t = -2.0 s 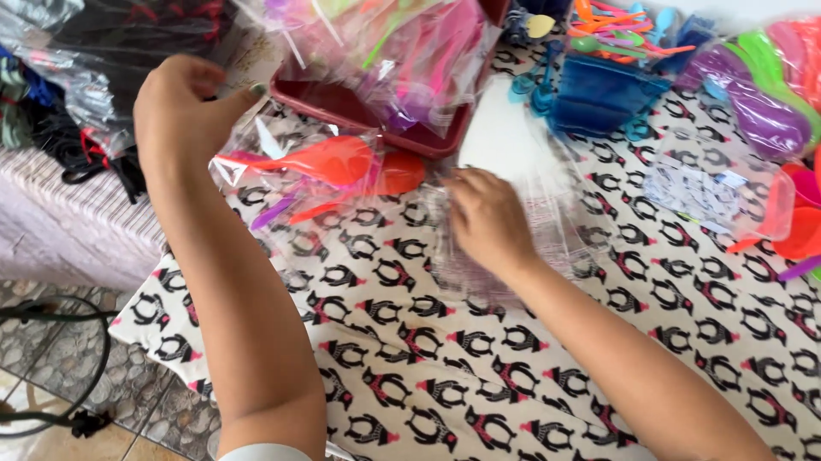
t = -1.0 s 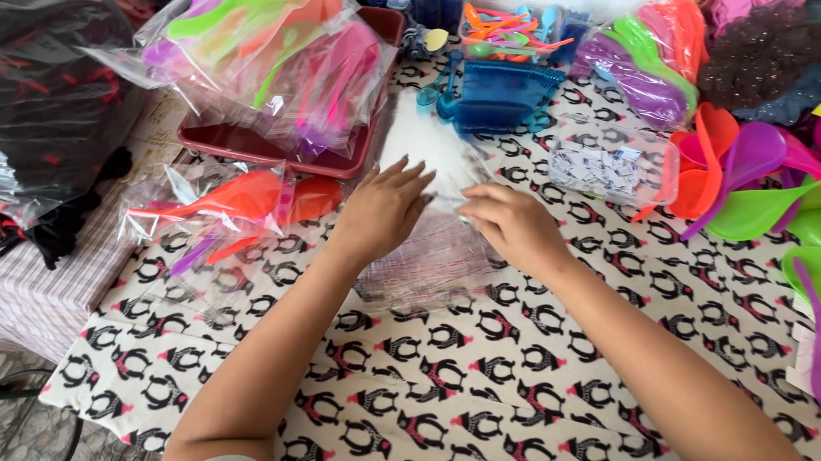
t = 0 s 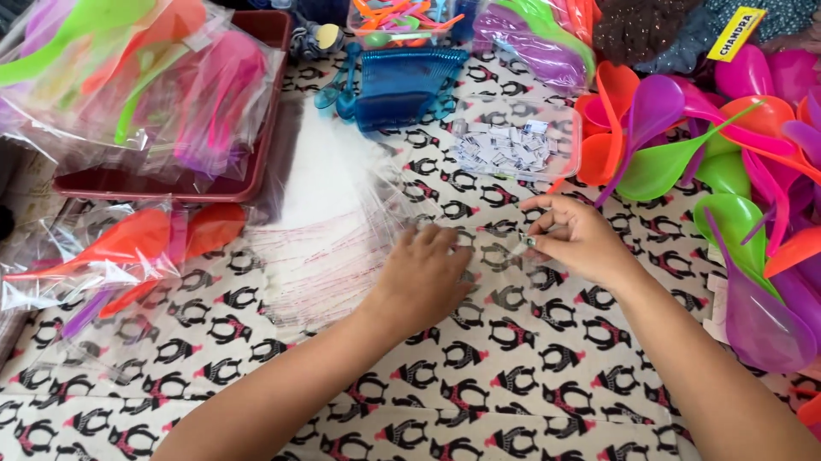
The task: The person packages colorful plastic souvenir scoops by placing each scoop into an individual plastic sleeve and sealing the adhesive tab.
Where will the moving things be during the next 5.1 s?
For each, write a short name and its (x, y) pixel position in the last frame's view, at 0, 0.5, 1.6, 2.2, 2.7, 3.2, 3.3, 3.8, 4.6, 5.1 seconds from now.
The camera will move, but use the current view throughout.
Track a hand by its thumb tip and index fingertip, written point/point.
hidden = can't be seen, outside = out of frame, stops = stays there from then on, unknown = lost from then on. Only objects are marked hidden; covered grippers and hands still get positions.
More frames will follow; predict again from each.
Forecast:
purple plastic scoop: (645, 122) (645, 122) (654, 127) (570, 241) (567, 248) (582, 247) (575, 244) (548, 247) (498, 258) (486, 252)
left hand: (467, 287)/(461, 255) (475, 290)/(492, 254) (464, 265)/(477, 232) (467, 265)/(478, 230) (464, 262)/(481, 232) (465, 259)/(480, 229) (465, 259)/(480, 229) (467, 259)/(482, 228) (458, 266)/(469, 228) (458, 264)/(472, 237)
right hand: (534, 240)/(522, 211) (610, 190)/(625, 193) (687, 172)/(677, 171) (622, 252)/(607, 234) (620, 256)/(604, 238) (637, 255)/(617, 235) (629, 253)/(613, 237) (602, 258)/(582, 241) (580, 280)/(558, 251) (584, 254)/(572, 241)

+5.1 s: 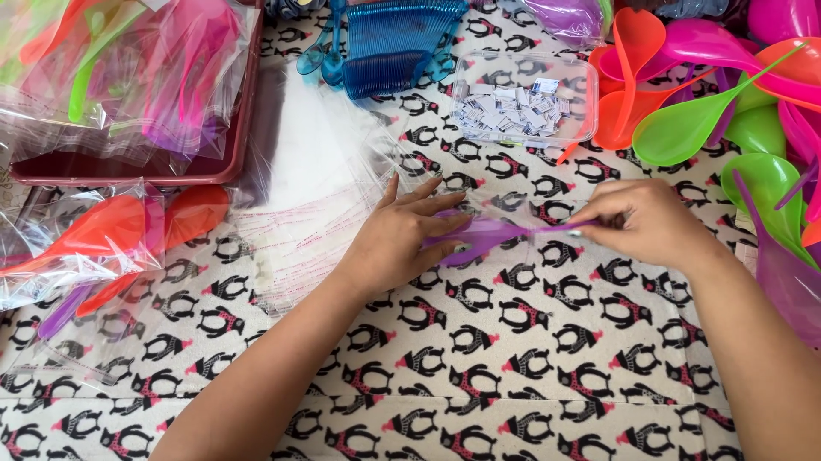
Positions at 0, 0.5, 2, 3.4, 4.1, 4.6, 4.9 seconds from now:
purple plastic scoop: (482, 236) (461, 236) (439, 233) (413, 233) stops
small white paper label: hidden hidden hidden hidden (550, 128) (569, 216) (536, 225)
left hand: (454, 249)/(468, 220) (459, 250)/(474, 218) (452, 232)/(468, 211) stops
right hand: (585, 234)/(573, 221) (564, 248)/(548, 229) (546, 229)/(533, 220) (509, 115)/(507, 99) (563, 137)/(550, 116) (586, 215)/(577, 206) (559, 222)/(552, 212)

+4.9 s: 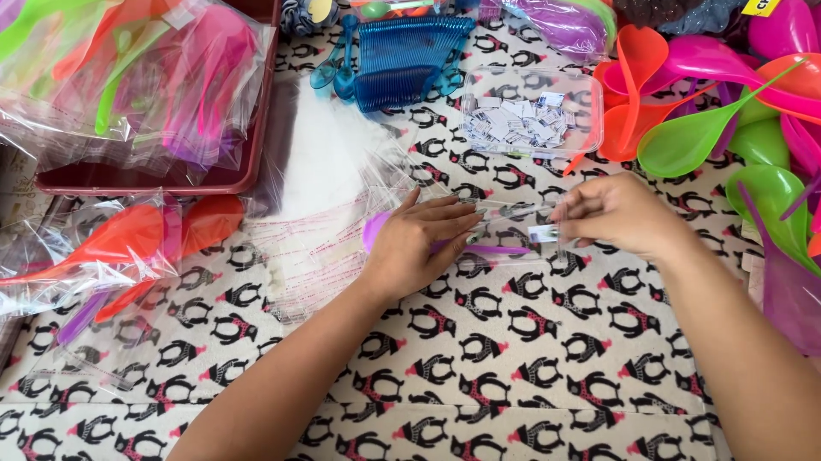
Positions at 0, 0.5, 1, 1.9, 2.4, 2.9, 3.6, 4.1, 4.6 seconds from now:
purple plastic scoop: (423, 241) (423, 241) (423, 241) (443, 233) (463, 259) (476, 301) (460, 292) stops
clear plastic sleeve: (464, 232) (464, 230) (465, 231) (461, 215) (476, 234) (480, 266) (464, 257) (461, 261) (460, 264)
small white paper label: (543, 233) (501, 222) hidden hidden hidden hidden hidden hidden hidden
left hand: (462, 243)/(479, 218) (465, 244)/(480, 220) (466, 245)/(482, 222) (463, 218)/(474, 195) (473, 223)/(458, 175) (481, 253)/(488, 224) (444, 178)/(458, 180) (438, 186)/(429, 151) (431, 182)/(446, 162)
right hand: (565, 229)/(558, 220) (523, 229)/(553, 215) (525, 231)/(545, 213) (576, 182)/(526, 190) (548, 202)/(540, 167) (552, 208)/(541, 161) (531, 197)/(541, 156) (533, 193)/(555, 166) (533, 191)/(548, 175)

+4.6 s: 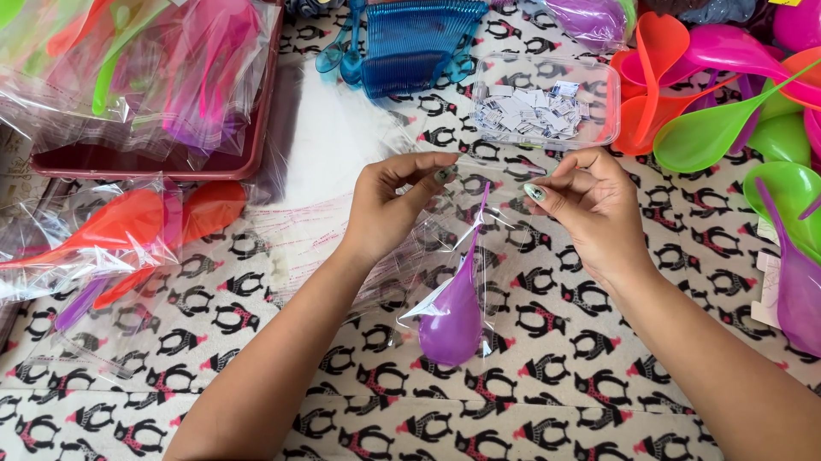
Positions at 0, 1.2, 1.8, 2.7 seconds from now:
purple plastic scoop: (459, 292) (457, 302) (457, 317) (485, 327)
clear plastic sleeve: (464, 265) (461, 280) (462, 295) (485, 304)
left hand: (437, 180)/(453, 160) (433, 190)/(439, 179) (432, 200)/(441, 194) (464, 211)/(475, 215)
right hand: (541, 191)/(558, 176) (533, 201)/(524, 186) (535, 211)/(522, 201) (533, 206)/(523, 189)

